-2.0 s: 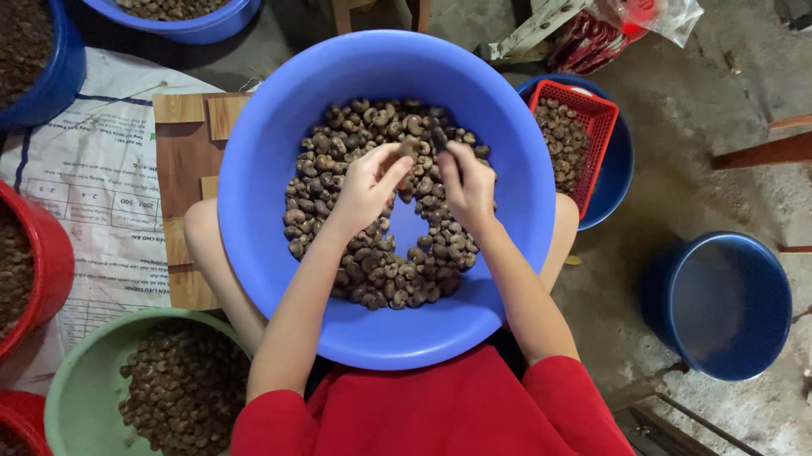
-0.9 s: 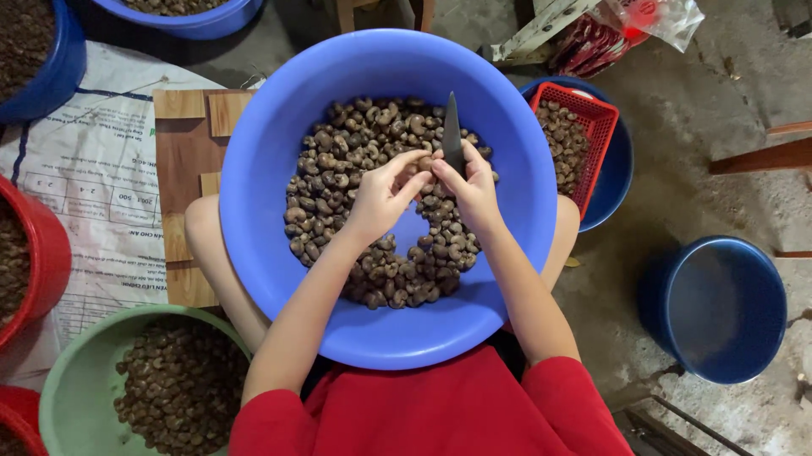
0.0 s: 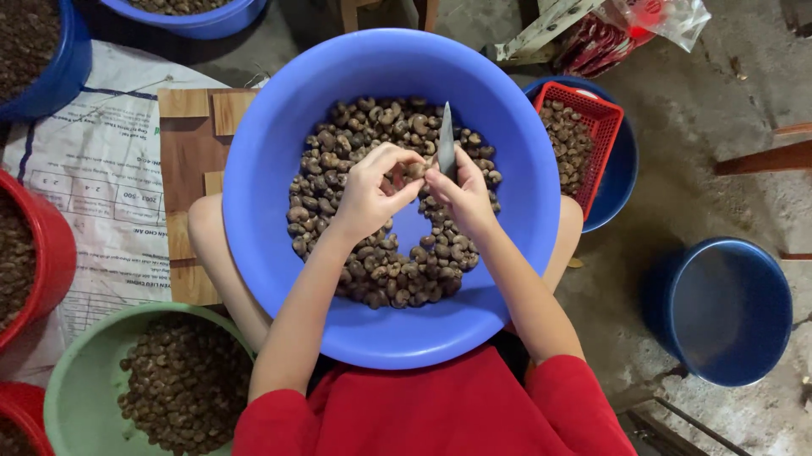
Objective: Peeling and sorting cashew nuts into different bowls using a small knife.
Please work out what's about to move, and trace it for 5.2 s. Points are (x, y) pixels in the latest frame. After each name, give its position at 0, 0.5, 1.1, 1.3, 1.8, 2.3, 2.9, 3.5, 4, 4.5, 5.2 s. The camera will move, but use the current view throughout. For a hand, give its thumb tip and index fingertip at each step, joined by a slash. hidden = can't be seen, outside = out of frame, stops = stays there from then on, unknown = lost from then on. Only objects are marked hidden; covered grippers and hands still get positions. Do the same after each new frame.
small dark knife: (447, 146) (439, 143) (535, 111) (626, 119) (517, 118) (454, 134) (430, 141) (436, 156) (433, 162) (443, 145) (420, 157)
brown cashew nut: (415, 168) (402, 146) hidden hidden hidden hidden hidden hidden hidden hidden hidden
brown cashew nut: hidden hidden hidden hidden hidden hidden (402, 139) (402, 147) (396, 140) (415, 161) (397, 146)
left hand: (418, 180)/(419, 160) (402, 161)/(406, 150) (396, 149)/(378, 136) (383, 146)/(357, 124) (439, 186)/(431, 178) (416, 157)/(418, 146) (407, 148)/(410, 157) (406, 157)/(401, 167) (392, 148)/(399, 162) (418, 171)/(413, 160) (399, 157)/(396, 136)
right hand: (433, 169)/(436, 162) (437, 158)/(442, 158) (509, 121)/(518, 122) (589, 109)/(604, 109) (498, 120)/(521, 110) (456, 144)/(466, 126) (433, 152)/(435, 142) (435, 161)/(438, 155) (432, 164)/(438, 162) (427, 162)/(434, 156) (433, 164)/(437, 163)

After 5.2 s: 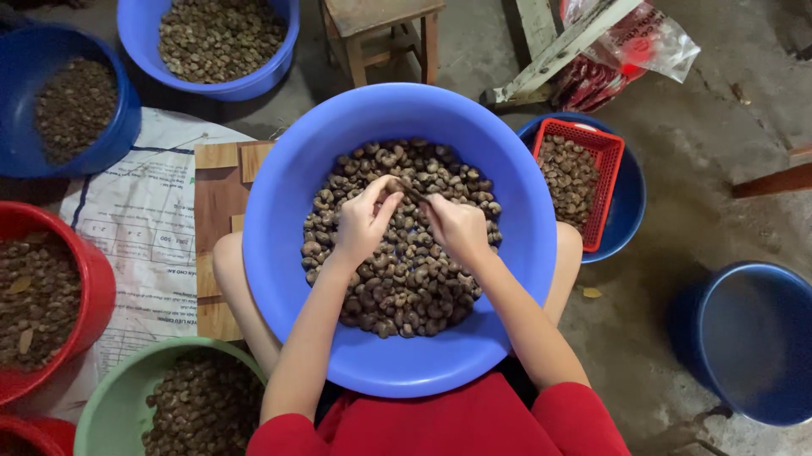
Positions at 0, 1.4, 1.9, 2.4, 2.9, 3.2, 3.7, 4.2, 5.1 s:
small dark knife: (417, 194) (439, 169) (580, 156) (493, 159) (447, 174) (429, 188) (421, 196) (420, 202) (424, 193)
brown cashew nut: (395, 185) (418, 194) hidden hidden hidden hidden hidden hidden hidden
left hand: (397, 194)/(394, 176) (417, 207)/(413, 200) (390, 217)/(379, 205) (384, 223)/(377, 217) (402, 197)/(409, 200) (400, 193)/(416, 186) (402, 199)/(410, 194) (401, 202)/(405, 197) (394, 195)/(392, 179)
right hand: (429, 199)/(433, 198) (431, 189)/(431, 186) (552, 150)/(577, 150) (475, 163)/(491, 159) (440, 186)/(447, 180) (425, 197)/(429, 189) (432, 202)/(432, 194) (429, 205)/(436, 201) (426, 197)/(431, 196)

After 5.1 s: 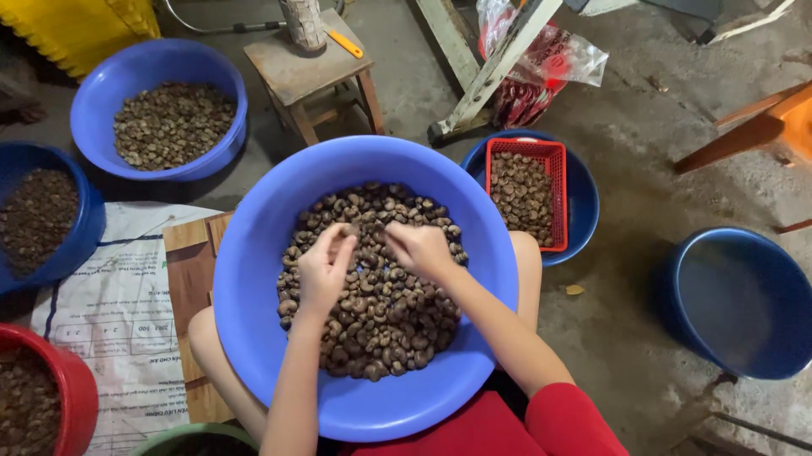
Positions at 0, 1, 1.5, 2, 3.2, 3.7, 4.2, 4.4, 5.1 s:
small dark knife: (384, 232) (395, 210) (397, 216) (520, 165) (471, 159) (434, 181) (384, 223) (398, 215) (395, 221)
brown cashew nut: (349, 231) (364, 233) (380, 242) hidden hidden hidden hidden hidden hidden
brown cashew nut: hidden hidden hidden hidden hidden hidden (367, 234) (383, 232) (364, 220)
left hand: (354, 239)/(350, 225) (370, 246)/(369, 234) (381, 255)/(376, 244) (381, 237)/(365, 224) (419, 224)/(417, 213) (416, 209)/(416, 220) (361, 233)/(369, 227) (375, 236)/(379, 229) (362, 231)/(371, 233)
right hand: (386, 235)/(391, 234) (388, 234)/(391, 229) (386, 237)/(390, 231) (489, 165)/(517, 160) (465, 171)/(473, 167) (428, 195)/(439, 183) (375, 243)/(379, 227) (388, 234)/(388, 226) (394, 230)/(401, 232)

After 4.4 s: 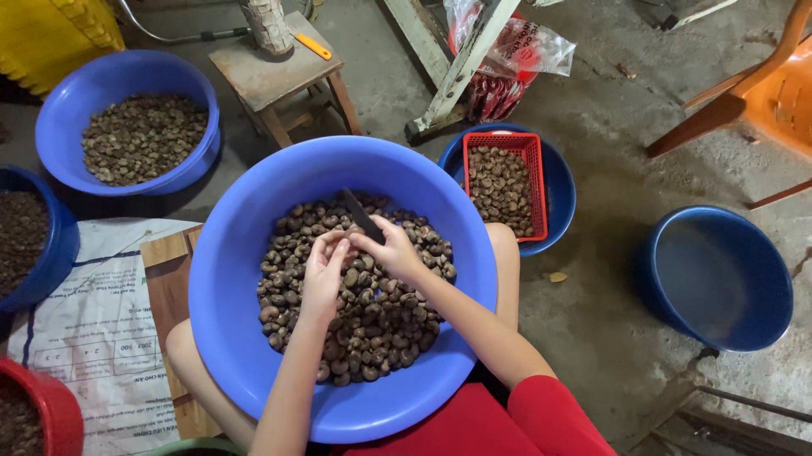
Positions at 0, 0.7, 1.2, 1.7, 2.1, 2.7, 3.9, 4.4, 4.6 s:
small dark knife: (363, 219) (360, 226) (365, 221) (359, 233) (358, 231) (371, 216) (372, 221) (358, 240) (359, 245)
brown cashew nut: (349, 237) (327, 226) (344, 235) (337, 235) (323, 238) (350, 243) (362, 249) (342, 249) (345, 250)
left hand: (341, 242)/(345, 234) (325, 238)/(335, 239) (346, 247)/(343, 238) (342, 246)/(333, 232) (329, 245)/(318, 231) (358, 252)/(355, 240) (364, 260)/(362, 257) (342, 255)/(341, 265) (342, 254)/(346, 261)
right hand: (353, 239)/(354, 230) (359, 234)/(366, 235) (362, 232)/(368, 234) (363, 235)/(367, 235) (360, 240)/(372, 244) (362, 235)/(362, 231) (365, 245)/(368, 238) (368, 244)/(375, 246) (368, 245)/(373, 244)

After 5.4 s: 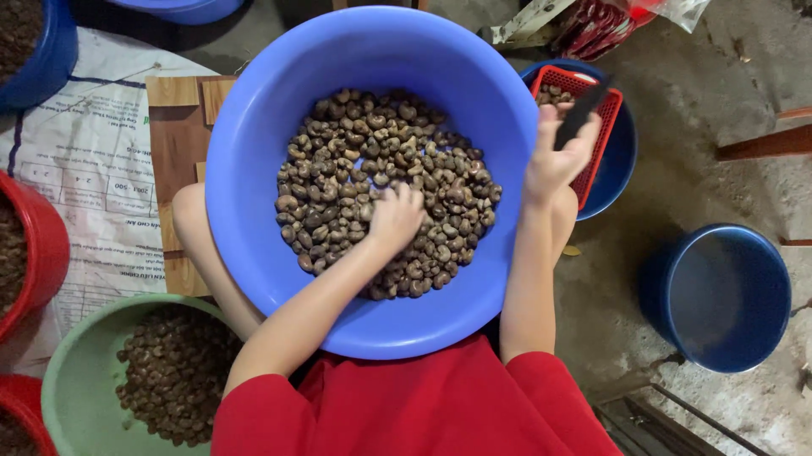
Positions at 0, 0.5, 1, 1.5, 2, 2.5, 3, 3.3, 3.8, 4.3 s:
small dark knife: (579, 114) (452, 173) (434, 137) (423, 148) (428, 147) (439, 138) (420, 149) (423, 163) (430, 147) (425, 161)
brown cashew nut: hidden hidden (417, 160) (385, 141) (401, 155) (423, 172) (389, 143) (395, 147) (406, 178) (408, 171)
left hand: (421, 213)/(409, 197) (416, 215)/(414, 198) (425, 181)/(416, 151) (387, 157)/(381, 134) (398, 168)/(396, 147) (409, 173)/(424, 179) (388, 157)/(394, 156) (391, 158)/(395, 152) (415, 190)/(410, 168) (405, 167)/(404, 163)
right hand: (552, 107)/(563, 114) (453, 193)/(468, 180) (424, 164)/(423, 156) (426, 163)/(433, 164) (428, 157)/(435, 159) (431, 166)/(429, 157) (423, 166)/(430, 166) (427, 165)/(433, 164) (420, 174)/(423, 160) (415, 173)/(419, 165)

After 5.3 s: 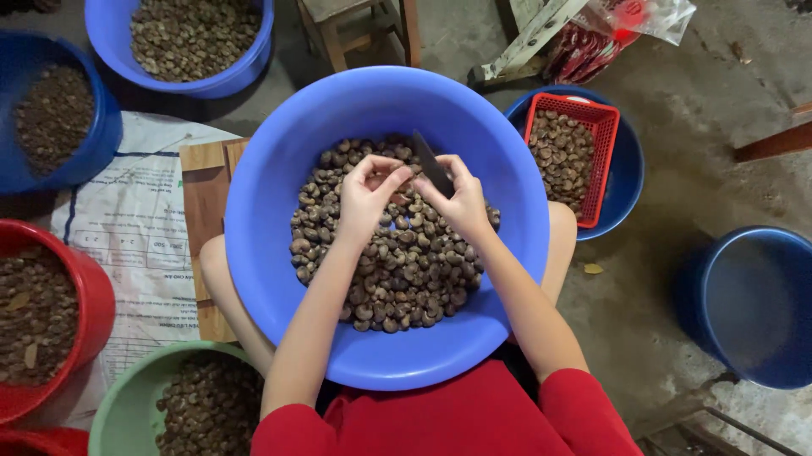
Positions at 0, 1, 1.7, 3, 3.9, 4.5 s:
small dark knife: (433, 166) (439, 160) (526, 133) (421, 168) (427, 170) (432, 172)
brown cashew nut: hidden hidden hidden (403, 171) (410, 189) (413, 198)
left hand: (403, 173)/(402, 165) (419, 200)/(416, 184) (416, 207)/(407, 198) (397, 178)/(401, 165) (401, 196)/(401, 180) (408, 204)/(420, 207)
right hand: (418, 181)/(429, 168) (424, 180)/(426, 175) (497, 139)/(528, 134) (422, 179)/(426, 171) (421, 182)/(424, 183) (419, 193)/(417, 189)

